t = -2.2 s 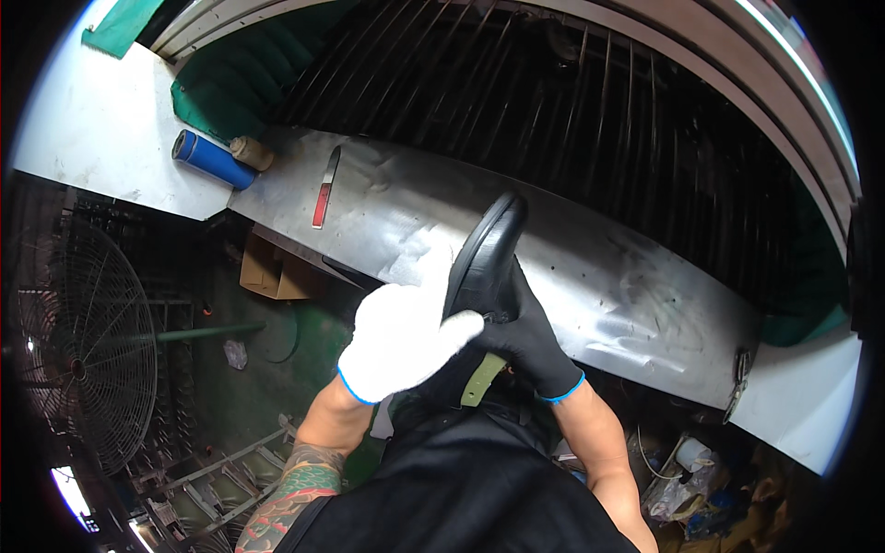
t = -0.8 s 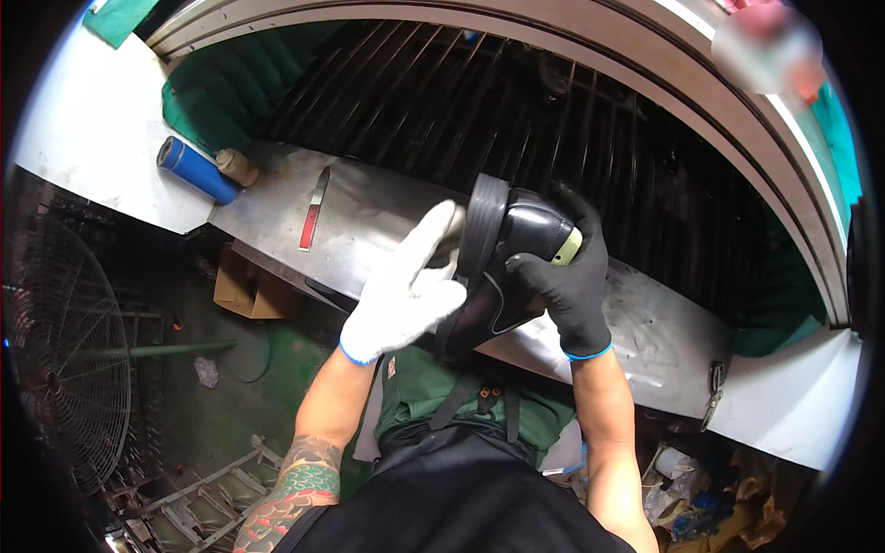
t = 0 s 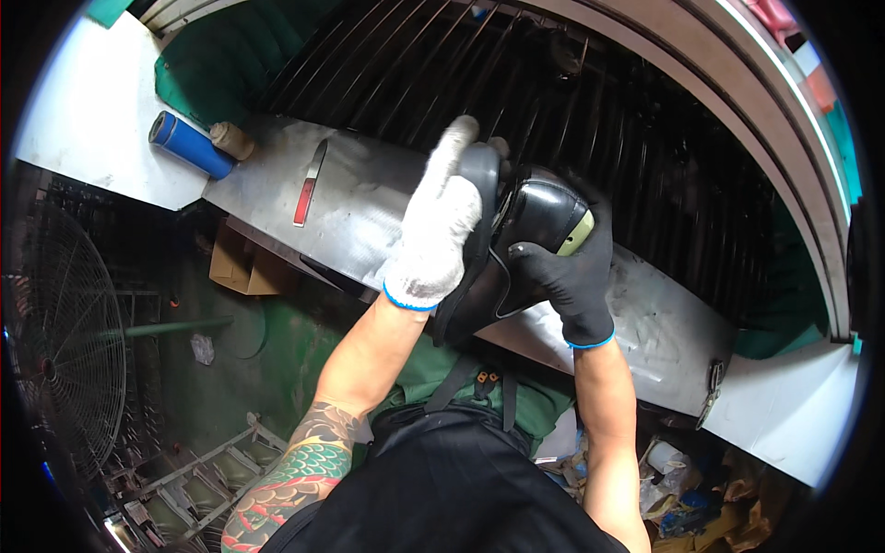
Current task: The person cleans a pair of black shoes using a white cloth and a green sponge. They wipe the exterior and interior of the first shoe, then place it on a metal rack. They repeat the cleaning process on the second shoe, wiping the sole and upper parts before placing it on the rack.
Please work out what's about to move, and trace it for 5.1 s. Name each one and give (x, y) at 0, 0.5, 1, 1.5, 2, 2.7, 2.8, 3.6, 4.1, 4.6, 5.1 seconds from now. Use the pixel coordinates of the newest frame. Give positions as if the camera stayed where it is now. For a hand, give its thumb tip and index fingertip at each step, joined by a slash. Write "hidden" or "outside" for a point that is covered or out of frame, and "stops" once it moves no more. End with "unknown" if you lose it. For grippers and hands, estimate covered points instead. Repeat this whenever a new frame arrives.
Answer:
black leather shoe on green last: (509, 249) (511, 251) (465, 355) (438, 331) (452, 309) (461, 302) (466, 277) (429, 323) (478, 302) (433, 300) (382, 292)
left hand: (462, 189)/(463, 126) (482, 217)/(480, 132) (415, 456)/(447, 312) (368, 368)/(385, 316) (399, 424)/(389, 330) (420, 334)/(421, 332) (425, 315)/(424, 302) (359, 272)/(390, 256) (414, 210)/(434, 185) (409, 366)/(387, 303) (384, 374)/(329, 309)
right hand: (504, 251)/(559, 174) (484, 282)/(559, 186) (466, 362)/(479, 298) (445, 354)/(424, 267) (452, 388)/(446, 325) (462, 391)/(469, 320) (478, 383)/(497, 293) (498, 393)/(487, 322) (511, 381)/(501, 309) (473, 332)/(478, 270) (411, 315)/(418, 300)

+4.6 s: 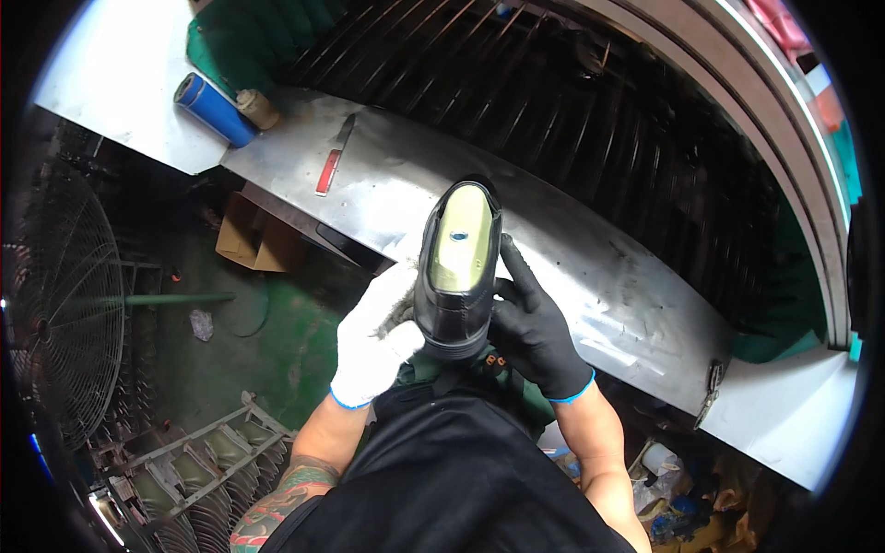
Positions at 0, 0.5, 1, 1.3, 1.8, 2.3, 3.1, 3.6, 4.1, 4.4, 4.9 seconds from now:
black leather shoe on green last: (458, 270) (413, 261) (409, 248) (415, 242) (490, 257) (491, 262) (446, 242) (493, 255) (492, 244) (477, 136) (556, 40)
left hand: (430, 333)/(411, 269) (400, 344)/(348, 275) (376, 346)/(373, 287) (393, 344)/(374, 279) (443, 285)/(452, 297) (459, 290)/(459, 267) (398, 250)/(487, 203) (446, 197)/(451, 176) (447, 299)/(449, 293) (433, 229)/(434, 225) (447, 227)/(444, 218)
right hand: (496, 302)/(499, 247) (431, 287)/(436, 275) (449, 222)/(439, 250) (453, 236)/(455, 246) (508, 359)/(486, 322) (505, 363)/(496, 315) (494, 376)/(512, 283) (509, 346)/(500, 287) (494, 338)/(492, 293) (527, 299)/(527, 234) (584, 68)/(581, 50)

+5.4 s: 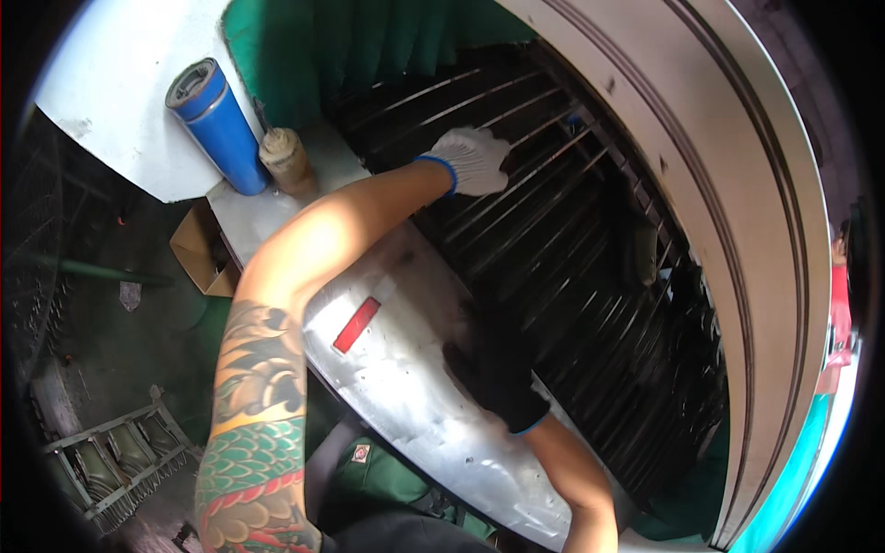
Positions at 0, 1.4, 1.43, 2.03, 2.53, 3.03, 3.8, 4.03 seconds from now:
black leather shoe upper on green last: hidden hidden hidden hidden hidden hidden (449, 390) (494, 431)
black rubber shoe sole: hidden (499, 375) (505, 367) (500, 390) (505, 398) (488, 371) (531, 449) (520, 456)
left hand: (496, 172)/(494, 155) (475, 381)/(499, 366) (484, 371)/(507, 354) (433, 65)/(424, 42) (391, 50)/(384, 40) (406, 49)/(412, 35) (516, 315)/(492, 256) (494, 447)/(513, 369)
right hand: (454, 348)/(469, 302) (527, 335)/(540, 316) (527, 340)/(538, 321) (515, 385)/(523, 367) (514, 391)/(520, 374) (509, 374)/(510, 357) (583, 432)/(574, 412) (589, 434)/(589, 415)

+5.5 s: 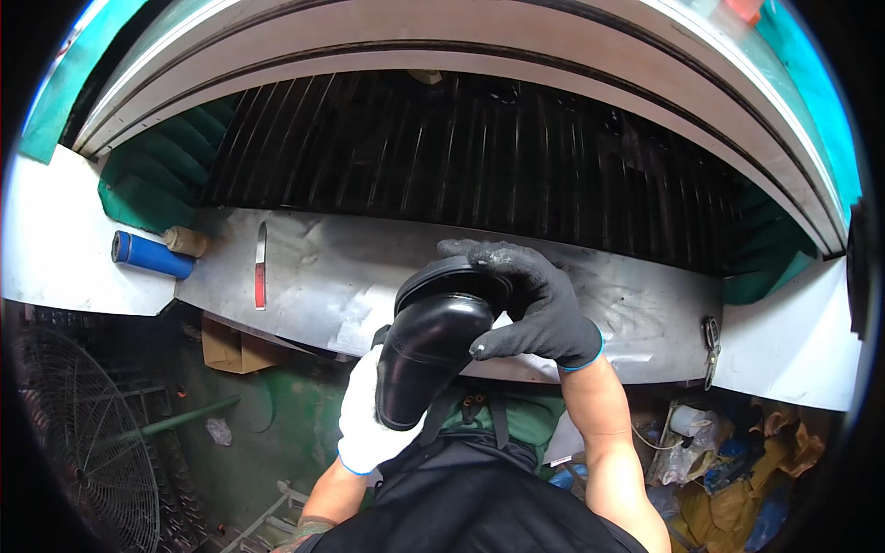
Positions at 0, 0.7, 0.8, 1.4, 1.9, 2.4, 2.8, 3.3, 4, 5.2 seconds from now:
black leather shoe upper on green last: (429, 346) (432, 348) (431, 347) (420, 346) (365, 338) (377, 343) (402, 355) (429, 334) (428, 383) (424, 360)
black rubber shoe sole: (442, 276) (441, 277) (440, 276) (434, 276) (405, 311) (423, 323) (453, 322) (401, 318) (399, 379) (394, 360)
left hand: (418, 404)/(384, 349) (421, 397)/(393, 343) (420, 395)/(392, 343) (416, 407)/(369, 348) (390, 429)/(352, 341) (406, 420)/(365, 346) (411, 445)/(356, 362) (404, 417)/(404, 379) (427, 360)/(408, 297) (364, 273)/(352, 246)
right hand: (474, 361)/(465, 256) (470, 364)/(467, 261) (469, 364)/(463, 263) (463, 371)/(437, 262) (397, 397)/(395, 272) (425, 392)/(421, 302) (473, 303)/(419, 286) (430, 345)/(425, 292) (422, 410)/(422, 321) (411, 369)/(447, 289)

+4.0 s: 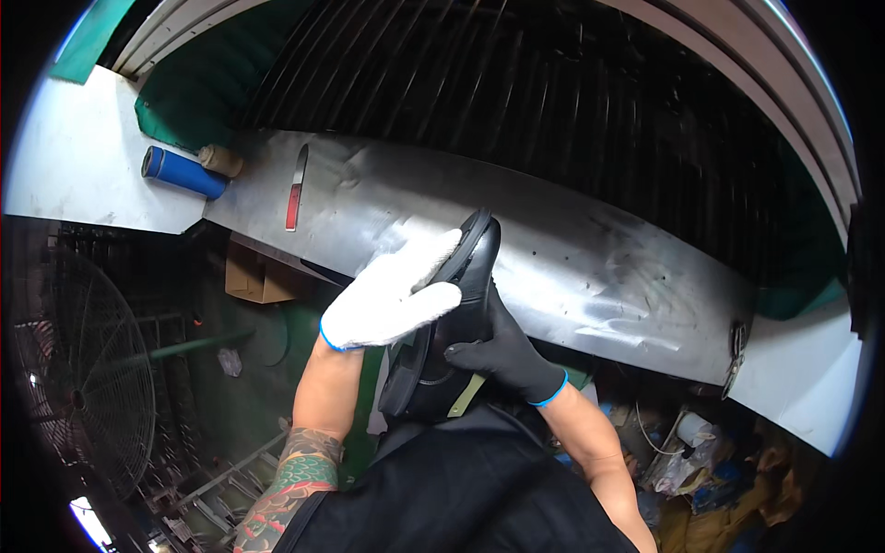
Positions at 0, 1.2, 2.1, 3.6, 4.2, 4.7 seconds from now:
black leather shoe upper on green last: (456, 325) (455, 301) (448, 284) (469, 243) (426, 362) (431, 292)
black rubber shoe sole: (426, 315) (424, 297) (415, 211) (415, 238) (381, 351) (402, 261)
left hand: (461, 298)/(451, 229) (407, 198)/(398, 169) (387, 299)/(311, 212) (389, 223)/(413, 125) (355, 404)/(366, 355) (367, 343)/(370, 278)
right hand: (445, 353)/(460, 260) (441, 307)/(490, 232) (548, 256)/(514, 247) (442, 294)/(504, 168) (438, 365)/(424, 314) (446, 316)/(436, 242)

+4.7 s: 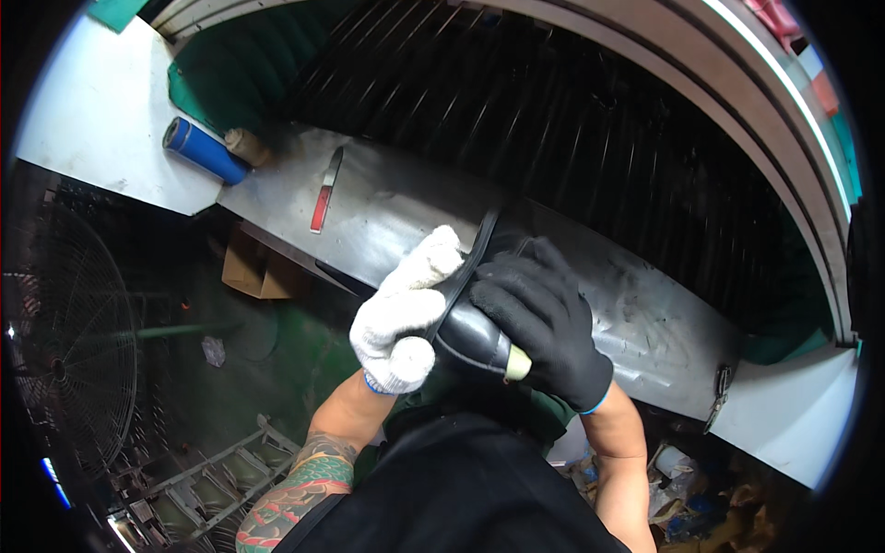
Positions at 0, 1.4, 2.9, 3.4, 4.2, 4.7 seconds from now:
black leather shoe upper on green last: (484, 318) (437, 318) (471, 302) (492, 313) (516, 290) (467, 50)
black rubber shoe sole: (459, 286) (416, 272) (521, 310) (520, 313) (509, 305) hidden
left hand: (425, 363)/(434, 300) (349, 309)/(387, 247) (460, 329)/(437, 264) (467, 327)/(450, 260) (481, 335)/(485, 306) (442, 268)/(440, 254)
right hand: (483, 340)/(493, 272) (475, 396)/(457, 302) (488, 350)/(496, 320) (530, 298)/(514, 325) (559, 372)/(548, 321) (468, 65)/(471, 54)

